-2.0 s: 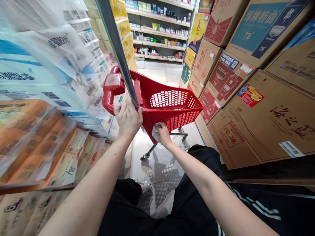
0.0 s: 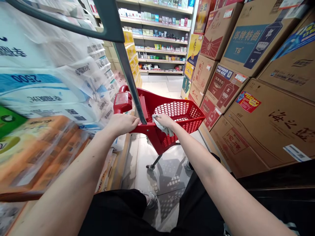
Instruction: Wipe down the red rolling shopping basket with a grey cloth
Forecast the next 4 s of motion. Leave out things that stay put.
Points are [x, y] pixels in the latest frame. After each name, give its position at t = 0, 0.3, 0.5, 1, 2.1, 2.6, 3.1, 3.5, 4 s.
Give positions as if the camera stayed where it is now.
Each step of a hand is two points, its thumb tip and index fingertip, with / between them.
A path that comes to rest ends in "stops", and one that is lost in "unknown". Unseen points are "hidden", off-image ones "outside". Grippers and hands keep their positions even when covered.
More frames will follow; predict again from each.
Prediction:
red rolling shopping basket: [161, 118] [160, 118] [161, 117] [161, 117] [161, 115] [162, 113] [161, 111] [160, 110] [158, 110]
grey cloth: [163, 127] [157, 124] [157, 125] [152, 128] [153, 122] [166, 120] [171, 119] [166, 118] [168, 90]
left hand: [139, 119]/[133, 125] [138, 118]/[134, 123] [138, 117]/[134, 123] [138, 117]/[134, 123] [137, 118]/[133, 123] [155, 118]/[149, 123] [153, 116]/[148, 125] [154, 116]/[150, 125] [157, 116]/[153, 125]
right hand: [155, 116]/[156, 122] [153, 129]/[153, 120] [149, 130]/[149, 120] [149, 130]/[149, 121] [153, 113]/[153, 119] [163, 110]/[163, 117] [171, 109]/[168, 115] [162, 114]/[163, 111] [166, 79]/[168, 77]

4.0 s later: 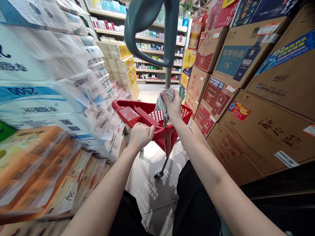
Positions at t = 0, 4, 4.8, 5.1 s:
grey cloth: [164, 103] hidden hidden [171, 126]
left hand: [154, 127]/[150, 135] [149, 117]/[149, 120] [152, 116]/[151, 121] [141, 115]/[140, 120]

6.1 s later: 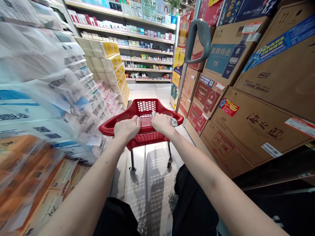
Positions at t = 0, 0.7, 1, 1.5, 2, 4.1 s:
grey cloth: [162, 120] [159, 117] [159, 117] [162, 118] [166, 122] [169, 120]
left hand: [140, 119]/[136, 121] [141, 119]/[136, 122] [129, 123]/[123, 132] [130, 123]/[127, 129] [138, 121]/[134, 128] [132, 121]/[133, 130]
right hand: [153, 116]/[156, 118] [149, 114]/[153, 118] [152, 115]/[155, 120] [147, 124]/[150, 116] [161, 117]/[159, 114] [166, 122]/[164, 114]

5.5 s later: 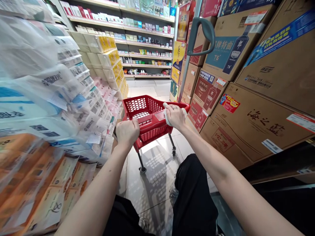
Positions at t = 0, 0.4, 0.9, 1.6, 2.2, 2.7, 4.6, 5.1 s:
grey cloth: [172, 115] [163, 119] [163, 120] [169, 114] [173, 114] [167, 113] [162, 120] [161, 121]
right hand: [167, 110]/[165, 106] [152, 113]/[155, 117] [152, 118]/[149, 115] [168, 113]/[166, 108] [175, 112]/[172, 109] [165, 112]/[164, 107] [142, 120]/[145, 121] [154, 123]/[152, 123]

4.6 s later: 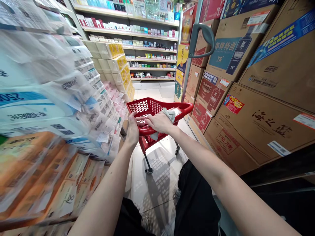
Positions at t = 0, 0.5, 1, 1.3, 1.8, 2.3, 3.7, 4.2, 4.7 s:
red rolling shopping basket: hidden hidden [151, 120] [151, 120] [152, 119] [151, 120] [145, 124] [144, 126] [144, 126]
grey cloth: [165, 120] [164, 121] [166, 117] [164, 122] [163, 123] [167, 125] [177, 119] [181, 125] [180, 118]
right hand: [146, 119]/[148, 121] [157, 123]/[155, 123] [156, 118]/[157, 120] [155, 130]/[151, 124] [158, 117]/[161, 121] [164, 121]/[167, 126] [171, 112]/[175, 118] [163, 132]/[164, 127] [184, 120]/[176, 120]

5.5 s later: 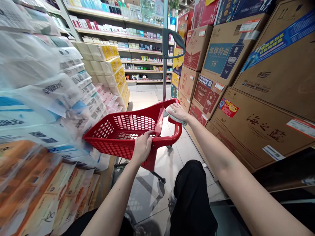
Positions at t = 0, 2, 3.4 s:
grey cloth: [174, 115] [163, 119] [163, 148]
left hand: [150, 136]/[153, 132] [166, 124]/[164, 117] [164, 143]/[166, 133]
right hand: [168, 110]/[170, 105] [171, 110]/[175, 103] [173, 112]/[177, 105]

